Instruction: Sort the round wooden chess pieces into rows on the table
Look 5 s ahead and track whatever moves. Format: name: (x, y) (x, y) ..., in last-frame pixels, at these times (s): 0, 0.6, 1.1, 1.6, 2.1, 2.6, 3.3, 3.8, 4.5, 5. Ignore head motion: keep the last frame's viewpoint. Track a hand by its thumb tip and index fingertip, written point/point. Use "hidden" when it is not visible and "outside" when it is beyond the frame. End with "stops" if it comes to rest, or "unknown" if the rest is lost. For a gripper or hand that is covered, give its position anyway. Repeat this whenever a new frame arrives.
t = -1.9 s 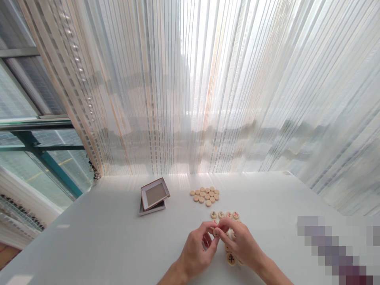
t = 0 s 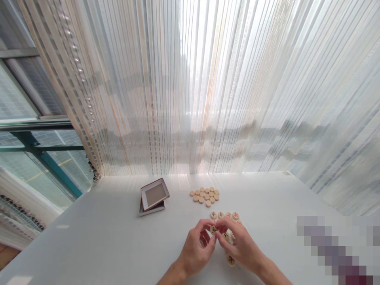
round wooden chess piece, black character: (213, 230) (214, 231) (213, 230) (214, 232) (213, 230) (213, 234) (213, 240) (215, 237) stops
left hand: (218, 236)/(217, 226) (218, 238)/(218, 229) (215, 232)/(215, 227) (213, 229)/(216, 230) (215, 232)/(215, 228) (217, 234)/(215, 233) (219, 245)/(220, 244) (218, 240)/(219, 240) (215, 240)/(220, 240) (210, 228)/(213, 223)
right hand: (219, 233)/(217, 232) (219, 231)/(217, 234) (220, 235)/(216, 235) (218, 239)/(214, 235) (218, 235)/(216, 233) (235, 209)/(233, 206) (241, 199)/(240, 199) (240, 200)/(239, 200) stops

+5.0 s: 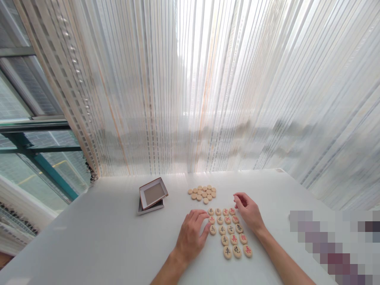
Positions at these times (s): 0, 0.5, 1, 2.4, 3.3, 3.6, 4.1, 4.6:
round wooden chess piece, red character: (190, 192) (190, 191) hidden (210, 221) (230, 202) (230, 202) (229, 204) (221, 212)
left hand: (208, 223)/(211, 218) (191, 201)/(194, 190) (187, 206)/(190, 207) (211, 222)/(212, 220) (210, 228)/(217, 222) (213, 229)/(219, 228) (214, 229)/(220, 227) (211, 225)/(216, 221)
right hand: (235, 197)/(234, 198) (235, 196)/(234, 197) (235, 196)/(234, 197) (216, 225)/(213, 223) (233, 205)/(231, 200) (232, 205)/(230, 201) (231, 207)/(228, 202) (223, 214)/(220, 212)

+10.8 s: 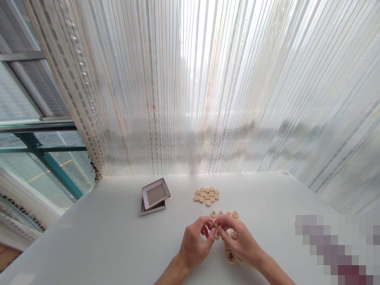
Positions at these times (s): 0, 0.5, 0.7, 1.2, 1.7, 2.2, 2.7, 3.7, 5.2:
round wooden chess piece, red character: (215, 225) (214, 225) (215, 225) (215, 226) (216, 226) (216, 226) (217, 227) (216, 228) (218, 244)
left hand: (214, 230)/(215, 223) (212, 227)/(214, 224) (213, 230)/(215, 224) (214, 232)/(215, 223) (216, 234)/(217, 225) (217, 234)/(218, 225) (216, 234)/(217, 224) (216, 235)/(217, 226) (216, 252)/(219, 247)
right hand: (218, 228)/(215, 226) (219, 229)/(213, 227) (219, 228)/(214, 226) (218, 227)/(215, 226) (217, 228)/(216, 227) (219, 225)/(217, 229) (223, 225)/(217, 227) (223, 221)/(222, 222) (242, 199)/(242, 201)

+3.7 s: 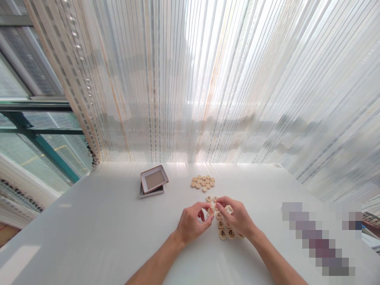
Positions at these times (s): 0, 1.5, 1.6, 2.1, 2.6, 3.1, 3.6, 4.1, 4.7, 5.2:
round wooden chess piece, red character: (211, 211) (211, 224) stops
round wooden chess piece, black character: (213, 180) (213, 180) (213, 180) (213, 180) (211, 179) (228, 182) (209, 200) (210, 208) stops
left hand: (211, 216)/(211, 209) (209, 230)/(212, 226) (209, 229)/(211, 225) (212, 229)/(211, 223) (206, 212)/(206, 214) (206, 211)/(206, 215) (204, 206)/(204, 206) (209, 212)/(209, 211) (209, 211)/(209, 209) (209, 212)/(209, 206)
right hand: (218, 204)/(216, 205) (236, 186)/(236, 189) (236, 186)/(236, 189) (232, 185)/(230, 185) (218, 186)/(208, 179) (228, 184)/(225, 183) (212, 204)/(207, 200) (215, 212)/(207, 207) (215, 212)/(208, 208) (215, 213)/(210, 210)

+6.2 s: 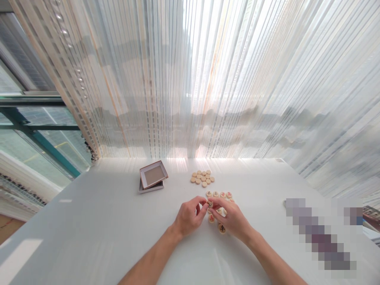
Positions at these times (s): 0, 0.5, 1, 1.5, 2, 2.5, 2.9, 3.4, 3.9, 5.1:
left hand: (207, 205)/(209, 205) (207, 209)/(209, 201) (207, 206)/(207, 199) (207, 207)/(209, 198) (207, 208)/(210, 198) (207, 207)/(210, 198) (207, 207)/(210, 200) (208, 209)/(210, 200) (210, 212)/(213, 204) (209, 209)/(210, 202)
right hand: (213, 209)/(208, 201) (212, 206)/(209, 199) (214, 205)/(208, 196) (213, 205)/(208, 198) (213, 206)/(207, 200) (215, 204)/(208, 199) (213, 204)/(209, 201) (213, 206)/(209, 201) (212, 206)/(213, 208) (213, 208)/(210, 205)

